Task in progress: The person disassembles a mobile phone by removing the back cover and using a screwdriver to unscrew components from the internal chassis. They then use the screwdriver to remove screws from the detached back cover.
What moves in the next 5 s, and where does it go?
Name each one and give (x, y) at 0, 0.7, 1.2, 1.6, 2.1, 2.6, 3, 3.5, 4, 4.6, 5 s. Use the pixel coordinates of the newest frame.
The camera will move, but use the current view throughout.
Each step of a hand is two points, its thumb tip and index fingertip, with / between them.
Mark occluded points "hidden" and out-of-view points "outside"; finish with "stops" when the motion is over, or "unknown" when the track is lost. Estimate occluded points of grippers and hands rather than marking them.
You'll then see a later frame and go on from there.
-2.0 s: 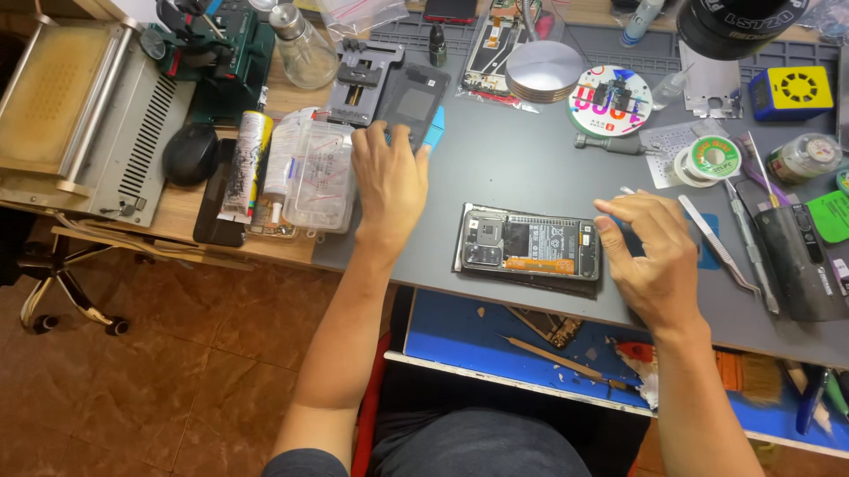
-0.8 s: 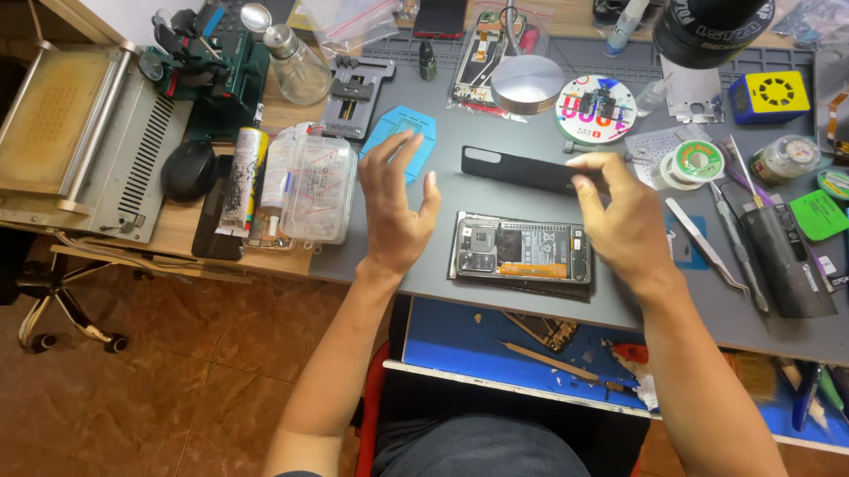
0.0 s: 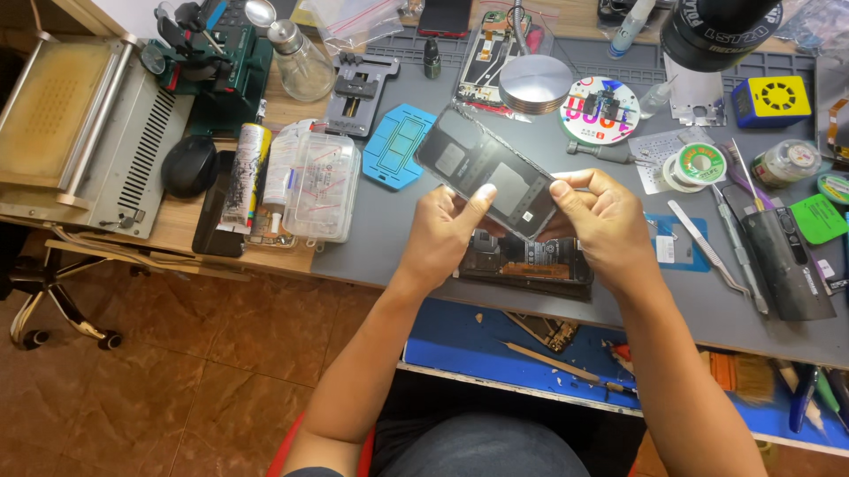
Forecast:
dark grey phone back cover: (487, 172) (423, 167) (431, 163) (420, 150) (413, 151) stops
opened phone with exposed battery: (525, 257) (525, 257) (525, 257) (525, 257) (525, 257) (530, 247) (530, 246) (530, 246) (546, 248) (556, 252) (557, 252)
black electric screwdriver with long thin bit: (785, 261) (779, 237) (774, 303) (680, 248) (719, 249) stops
left hand: (495, 185)/(502, 200) (435, 159)/(465, 140) (379, 146)/(465, 134) (386, 131)/(448, 148) (534, 236)/(529, 204) (559, 277)/(551, 254) (561, 282)/(549, 255) (560, 281)/(550, 254) (546, 287)/(545, 220) (528, 298)/(535, 218) (526, 295)/(547, 217)
right hand: (555, 187)/(548, 184) (767, 223)/(804, 204) (772, 287)/(797, 260) (648, 247)/(684, 220) (583, 215)/(577, 217) (562, 223)/(567, 221) (560, 228)/(569, 217) (559, 227)/(566, 221) (573, 298)/(565, 221) (561, 294)/(571, 218) (562, 263)/(567, 227)

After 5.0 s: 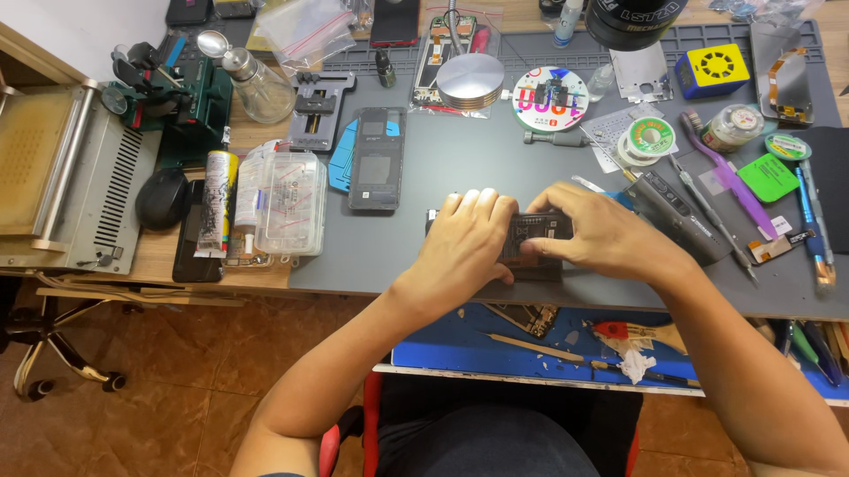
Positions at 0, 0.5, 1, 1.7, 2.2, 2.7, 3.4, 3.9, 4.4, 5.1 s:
opened phone with exposed battery: (515, 238) (494, 208) (463, 207) (461, 198) (455, 212) (447, 216) (439, 214) (431, 212) (453, 226) (483, 222)
left hand: (501, 285)/(509, 207) (447, 237)/(416, 207) (492, 183)/(467, 179) (499, 177)/(460, 167) (511, 195)/(446, 174) (500, 208)/(450, 186) (504, 216)/(450, 190) (490, 214)/(433, 180) (485, 211)/(445, 180) (481, 229)/(448, 191)
right hand: (528, 249)/(530, 214) (525, 234)/(539, 220) (513, 236)/(501, 223) (522, 228)/(527, 223) (525, 241)/(527, 233) (524, 246)/(518, 244) (525, 253)/(523, 246) (522, 255)/(521, 243) (506, 278)/(513, 231) (556, 194)/(523, 202)

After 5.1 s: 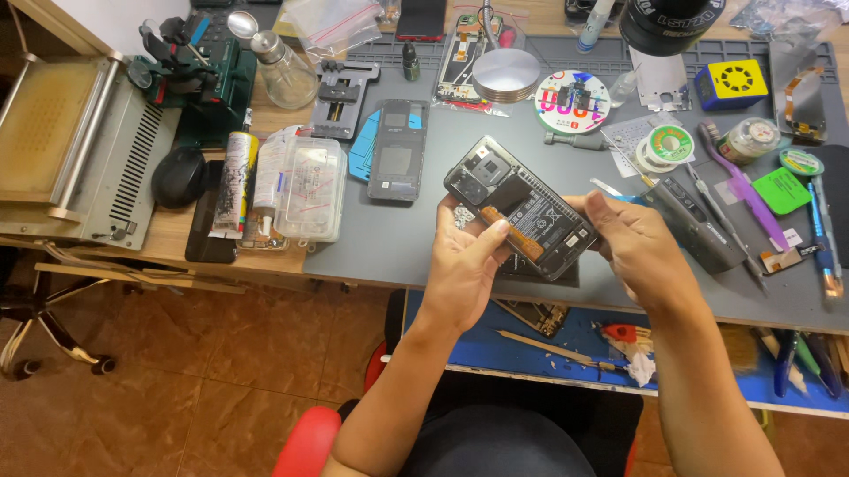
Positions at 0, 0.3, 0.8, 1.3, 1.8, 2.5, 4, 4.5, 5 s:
opened phone with exposed battery: (520, 208) (508, 204) (515, 208) (514, 218) (519, 226) (513, 204) (519, 212) (507, 230) (518, 217)
black electric screwdriver with long thin bit: (695, 225) (695, 225) (695, 225) (695, 225) (695, 225) (695, 225) (695, 225) (695, 225) (673, 209)
left hand: (504, 221)/(471, 182) (495, 220)/(467, 186) (510, 229)/(476, 193) (506, 236)/(474, 192) (503, 228)/(491, 178) (501, 215)/(463, 162) (509, 245)/(495, 198) (484, 274)/(436, 193) (504, 264)/(485, 173)
right hand: (581, 190)/(546, 198) (631, 188)/(587, 191) (517, 262)/(538, 178) (552, 196)/(533, 186) (547, 197)/(538, 190) (510, 255)/(528, 190) (539, 212)/(532, 213) (518, 219)/(510, 203) (645, 221)/(680, 181)

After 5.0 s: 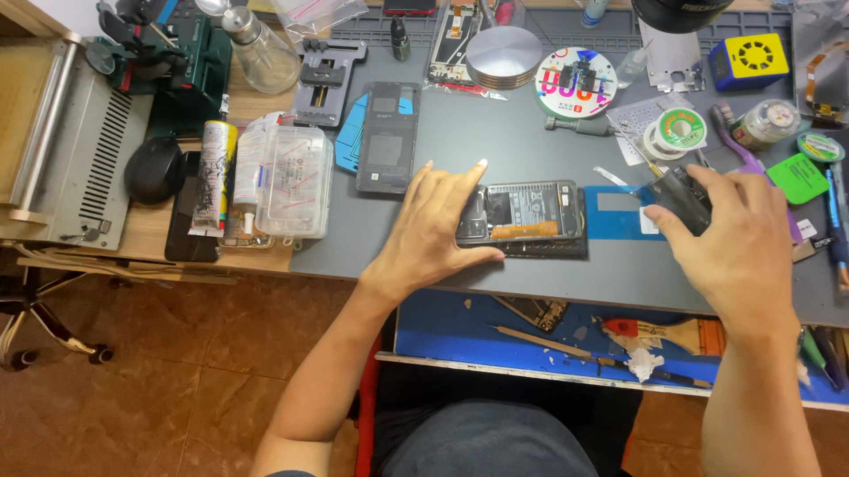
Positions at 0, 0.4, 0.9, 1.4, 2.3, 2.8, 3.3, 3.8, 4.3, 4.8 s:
opened phone with exposed battery: (517, 212) (523, 191) (526, 181) stops
black electric screwdriver with long thin bit: (685, 201) (717, 250) (618, 273) (652, 245) (633, 234) (654, 229) (634, 242) (627, 241) (625, 241) (615, 224)
flat black box with gold print: (528, 249) (527, 224) (536, 213) stops
left hand: (503, 261)/(483, 164) (495, 239)/(477, 159) (497, 232)/(488, 177) (488, 238)/(483, 210) (490, 235)/(491, 216) stops
right hand: (653, 214)/(692, 171) (695, 226)/(717, 201) (613, 265)/(614, 245) (626, 267)/(648, 227) (630, 243)/(617, 204) (642, 257)/(651, 202) (629, 259)/(623, 197) (621, 256)/(615, 208) (620, 257)/(614, 210) (621, 244)/(607, 199)

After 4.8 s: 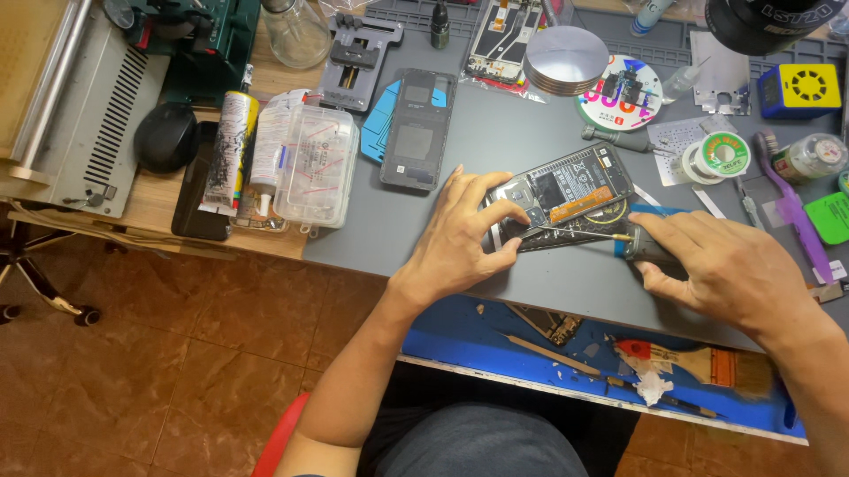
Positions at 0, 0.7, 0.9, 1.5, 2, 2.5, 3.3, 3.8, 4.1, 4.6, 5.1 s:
black electric screwdriver with long thin bit: (650, 245) (643, 244) (645, 241) (654, 235) (641, 239) (627, 245) (618, 289) (601, 323) (587, 329) (590, 337) (585, 329)
left hand: (517, 242)/(522, 223) (517, 242)/(521, 221) (517, 241)/(521, 222) (515, 243)/(522, 221) (516, 240)/(522, 223) (508, 241)/(518, 193) (511, 243)/(510, 185) (522, 248)/(510, 193) stops
right hand: (648, 265)/(640, 217) (634, 262)/(627, 215) (639, 260)/(631, 211) (645, 256)/(636, 205) (630, 253)/(620, 209) (616, 263)/(608, 214) (607, 293)/(614, 245) (588, 326)/(615, 280) (576, 331)/(608, 288) stops

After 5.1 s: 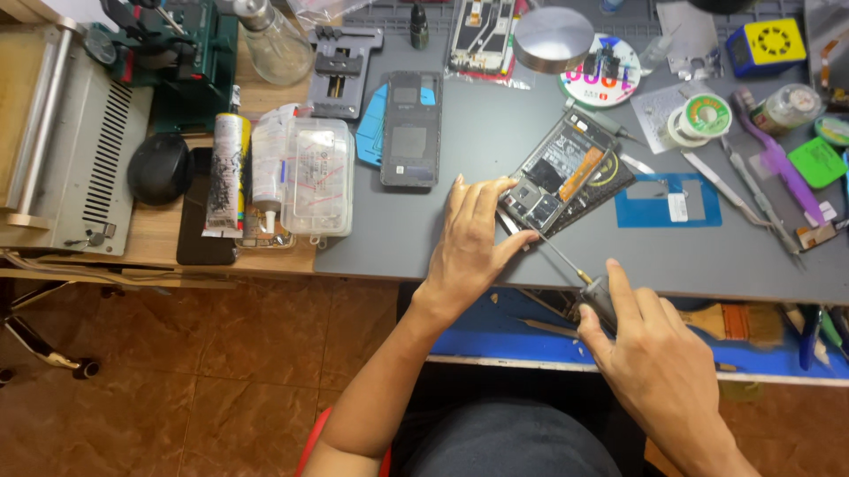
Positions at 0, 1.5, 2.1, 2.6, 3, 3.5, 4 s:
opened phone with exposed battery: (558, 174) (561, 171) (562, 173) (544, 208) (522, 200) stops
black electric screwdriver with long thin bit: (601, 302) (627, 303) (655, 266) (611, 226) (633, 183) (697, 242) (685, 236)
left hand: (536, 235)/(515, 185) (535, 234)/(516, 186) (537, 221)/(518, 175) (562, 308)/(538, 245) (582, 294)/(579, 254) (550, 235)/(538, 164) (549, 234)/(538, 168)
right hand: (588, 311)/(616, 262) (613, 314)/(628, 261) (623, 278)/(629, 229) (579, 221)/(586, 180) (606, 171)/(591, 157) (679, 254)/(687, 211) (671, 249)/(680, 204)

